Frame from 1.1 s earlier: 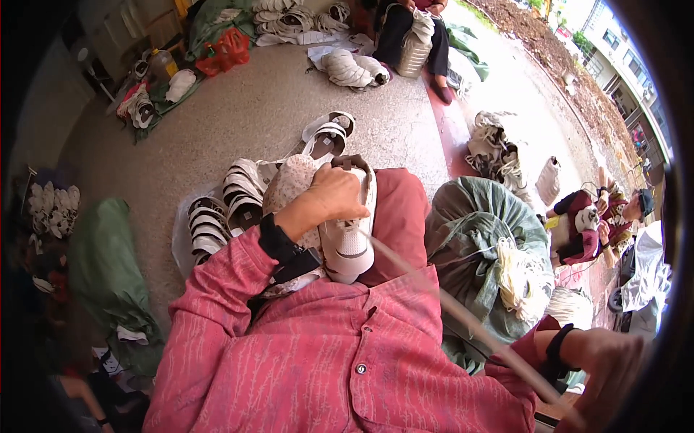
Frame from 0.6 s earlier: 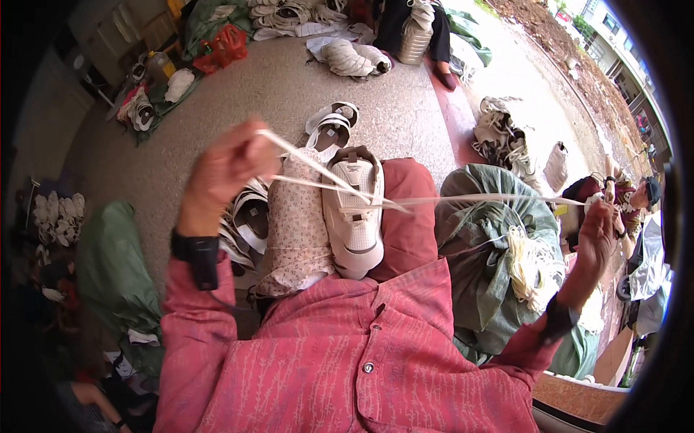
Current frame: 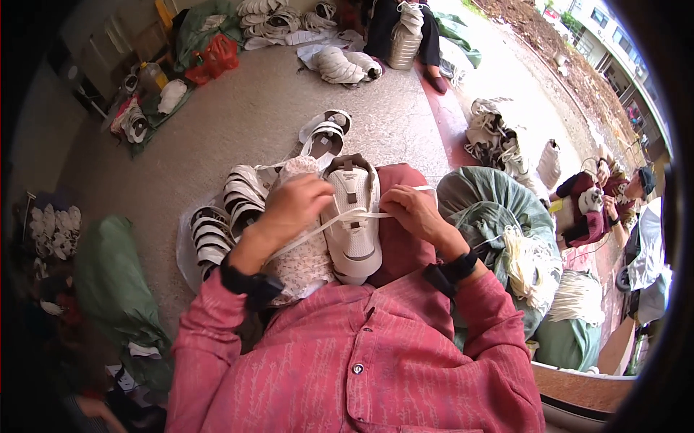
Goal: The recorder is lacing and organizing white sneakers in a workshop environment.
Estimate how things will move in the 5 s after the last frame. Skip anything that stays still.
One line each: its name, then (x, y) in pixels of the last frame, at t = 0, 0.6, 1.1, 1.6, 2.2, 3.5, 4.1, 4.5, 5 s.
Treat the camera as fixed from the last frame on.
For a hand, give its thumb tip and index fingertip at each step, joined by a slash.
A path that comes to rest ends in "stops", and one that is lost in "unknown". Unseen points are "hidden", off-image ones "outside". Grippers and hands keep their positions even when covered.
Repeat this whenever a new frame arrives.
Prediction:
white shoelace: (354, 214) (371, 215) (375, 215) (373, 216) (352, 208) (355, 213) (356, 205) (350, 207) (348, 211)
left hand: (325, 201)/(324, 192) (366, 202)/(372, 197) (371, 209)/(372, 204) (370, 209)/(372, 205) (169, 74)/(168, 75) (358, 189)/(347, 186) (343, 155)/(345, 160) (311, 233)/(326, 254) (171, 209)/(174, 204)
right hand: (388, 206)/(387, 204) (383, 210)/(383, 210) (384, 207)/(384, 195) (383, 212)/(384, 199) (376, 207)/(378, 195) (390, 215)/(382, 210) (379, 215)/(377, 198) (362, 190)/(360, 182) (542, 197)/(541, 200)

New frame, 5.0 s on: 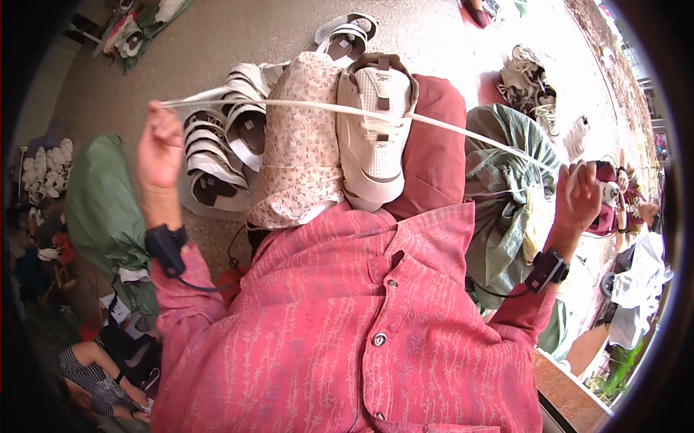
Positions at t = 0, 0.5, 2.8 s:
white shoelace: (384, 118) (382, 120) (365, 127)
left hand: (150, 114)/(152, 107) (63, 144)/(62, 132) (351, 129)/(357, 113)
right hand: (588, 174)/(586, 177) (479, 144)/(477, 140) (378, 122)/(376, 118)

